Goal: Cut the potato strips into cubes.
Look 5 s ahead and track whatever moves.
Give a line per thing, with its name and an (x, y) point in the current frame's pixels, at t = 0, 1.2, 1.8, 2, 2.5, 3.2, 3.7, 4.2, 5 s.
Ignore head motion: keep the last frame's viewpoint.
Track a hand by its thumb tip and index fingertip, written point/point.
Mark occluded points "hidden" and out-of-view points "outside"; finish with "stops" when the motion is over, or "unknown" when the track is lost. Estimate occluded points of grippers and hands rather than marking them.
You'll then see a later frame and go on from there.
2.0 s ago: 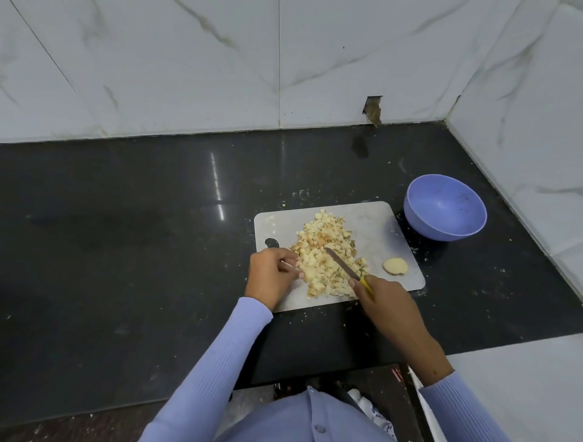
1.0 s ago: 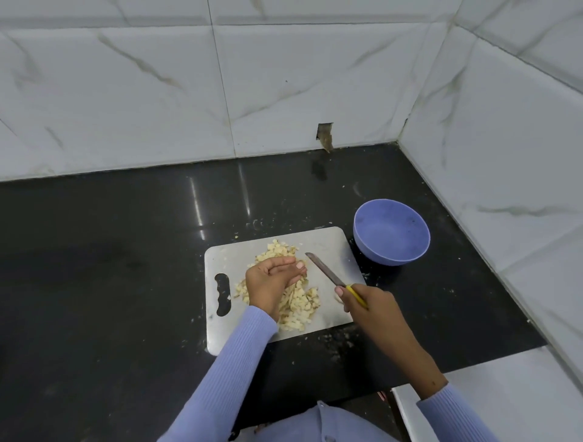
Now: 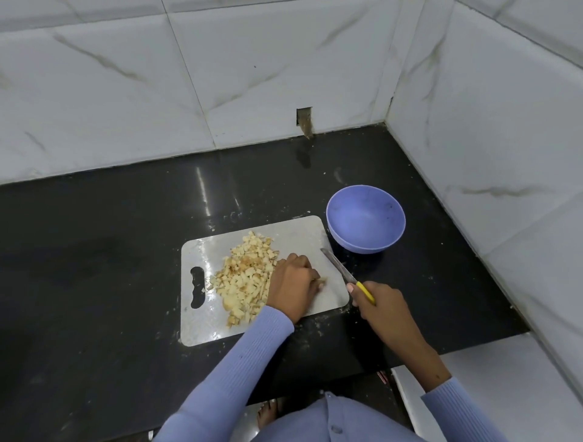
yellow-handled knife: (353, 281) (252, 310) (233, 328) (238, 332) (232, 328) (248, 339) (225, 330) (242, 332) (240, 343)
round potato slice: (320, 282) (208, 326) stops
left hand: (318, 286)/(316, 284) (209, 327)/(205, 310) (212, 327)/(202, 320) (212, 324)/(201, 319) (211, 326)/(202, 319) (207, 326)/(197, 319) (206, 324)/(196, 323) stops
right hand: (349, 282)/(354, 302) (248, 314)/(261, 329) (226, 330)/(238, 329) (235, 337)/(247, 334) (227, 329)/(240, 332) (245, 338)/(259, 348) (219, 330)/(233, 331) (238, 333)/(253, 342) (237, 346)/(249, 345)

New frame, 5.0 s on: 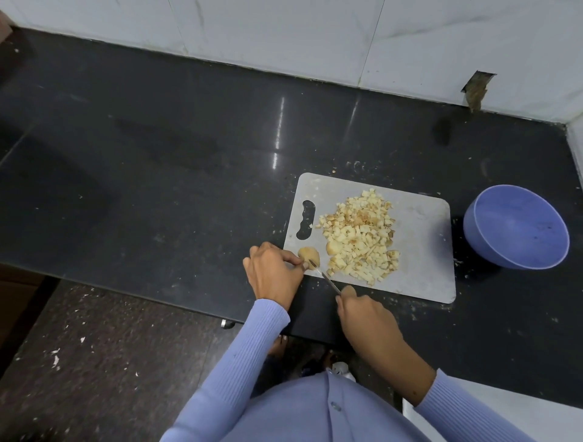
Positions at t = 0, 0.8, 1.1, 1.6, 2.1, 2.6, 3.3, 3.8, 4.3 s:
yellow-handled knife: (337, 290) (328, 276) (328, 277) (326, 283) (369, 295) (377, 299) (330, 275) (339, 287) (328, 284)
left hand: (305, 258)/(299, 256) (303, 260)/(300, 263) (301, 260)/(299, 263) (302, 260)/(299, 265) (299, 259)/(302, 252) (308, 262)/(313, 254) (314, 257)/(308, 255) (312, 257)/(308, 252) (310, 258)/(304, 258)
right hand: (336, 292)/(343, 295) (326, 273)/(332, 281) (326, 273)/(332, 280) (326, 285)/(334, 289) (364, 295)/(374, 318) (372, 300)/(374, 323) (326, 274)/(329, 291) (336, 288)/(338, 308) (325, 284)/(331, 294)

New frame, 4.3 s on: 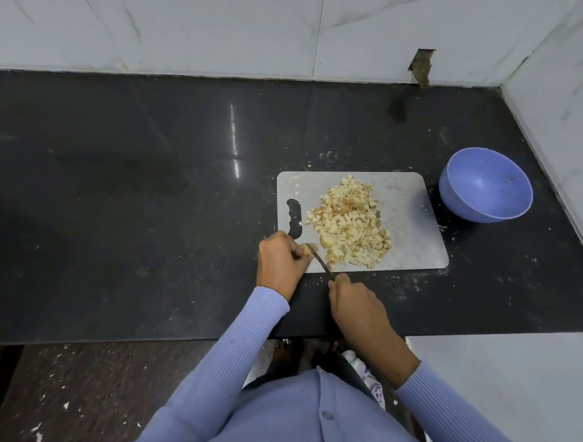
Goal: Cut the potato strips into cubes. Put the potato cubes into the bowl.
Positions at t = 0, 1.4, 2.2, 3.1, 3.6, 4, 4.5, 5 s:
yellow-handled knife: (332, 276) (323, 271) (344, 290) (336, 292) (390, 268) (412, 246) (409, 224) (412, 226)
left hand: (307, 256)/(301, 257) (305, 257)/(297, 252) (301, 255)/(294, 249) (299, 258)/(296, 261) (314, 252)/(312, 239) (329, 239)/(338, 230) (294, 235)/(303, 216) (321, 239)/(326, 211)
right hand: (329, 277)/(336, 286) (320, 269)/(328, 284) (339, 289)/(351, 308) (335, 296)/(343, 302) (387, 272)/(395, 297) (409, 247)/(415, 269) (409, 233)/(409, 222) (339, 257)/(358, 210)

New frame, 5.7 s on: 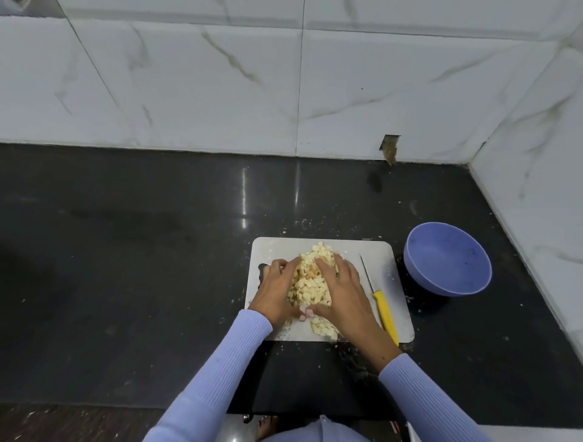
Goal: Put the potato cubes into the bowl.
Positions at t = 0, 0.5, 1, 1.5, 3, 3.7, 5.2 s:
heap of potato cubes: (311, 284) (312, 282) (327, 284) (330, 288) (324, 281) (317, 281) (328, 269)
left hand: (304, 314)/(300, 255) (302, 293)/(309, 269) (312, 278)/(317, 265) (318, 272)/(321, 263) (304, 289)/(304, 278) (300, 270)/(305, 266) (321, 246)/(330, 243)
right hand: (307, 303)/(317, 255) (322, 293)/(314, 263) (341, 273)/(333, 262) (336, 266)/(340, 260) (348, 276)/(344, 257) (346, 280)/(329, 262) (338, 258)/(335, 247)

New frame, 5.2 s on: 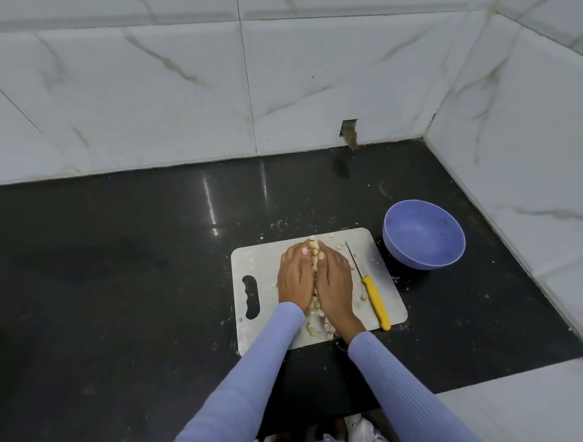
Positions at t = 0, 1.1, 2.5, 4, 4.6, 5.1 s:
heap of potato cubes: (314, 267) (374, 240) (414, 243) stops
left hand: (303, 247)/(311, 240) (359, 209)/(381, 215) (380, 190)/(415, 192) (468, 250)/(466, 233) (422, 227)/(421, 226) (389, 242)/(389, 231)
right hand: (323, 255)/(317, 243) (394, 211)/(373, 214) (415, 213)/(410, 212) (499, 191)/(444, 188) (433, 221)/(440, 217) (410, 241)/(402, 238)

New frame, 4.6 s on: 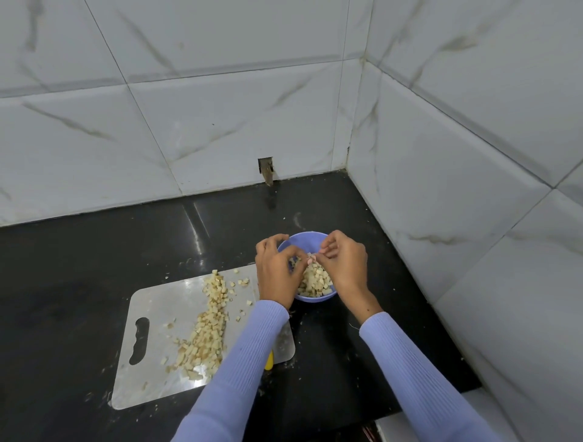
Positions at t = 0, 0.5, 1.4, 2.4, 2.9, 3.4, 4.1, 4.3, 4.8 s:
small heap of potato cubes: (207, 333) (207, 333) (205, 324) (201, 310) (197, 315) (201, 313) (201, 326) (207, 325) (201, 326)
left hand: (306, 259)/(303, 258) (262, 277)/(265, 266) (193, 364)/(183, 340) (172, 324)/(188, 305) (136, 318)/(184, 303) (148, 303)/(182, 306) (175, 287)/(194, 281) (186, 286)/(205, 287) (150, 303)/(172, 293)
right hand: (317, 252)/(320, 248) (283, 274)/(275, 273) (196, 361)/(223, 323) (201, 319)/(230, 289) (217, 287)/(231, 268) (222, 274)/(215, 269) (212, 298)/(201, 299) (227, 288)/(217, 284) (221, 293)/(211, 289)

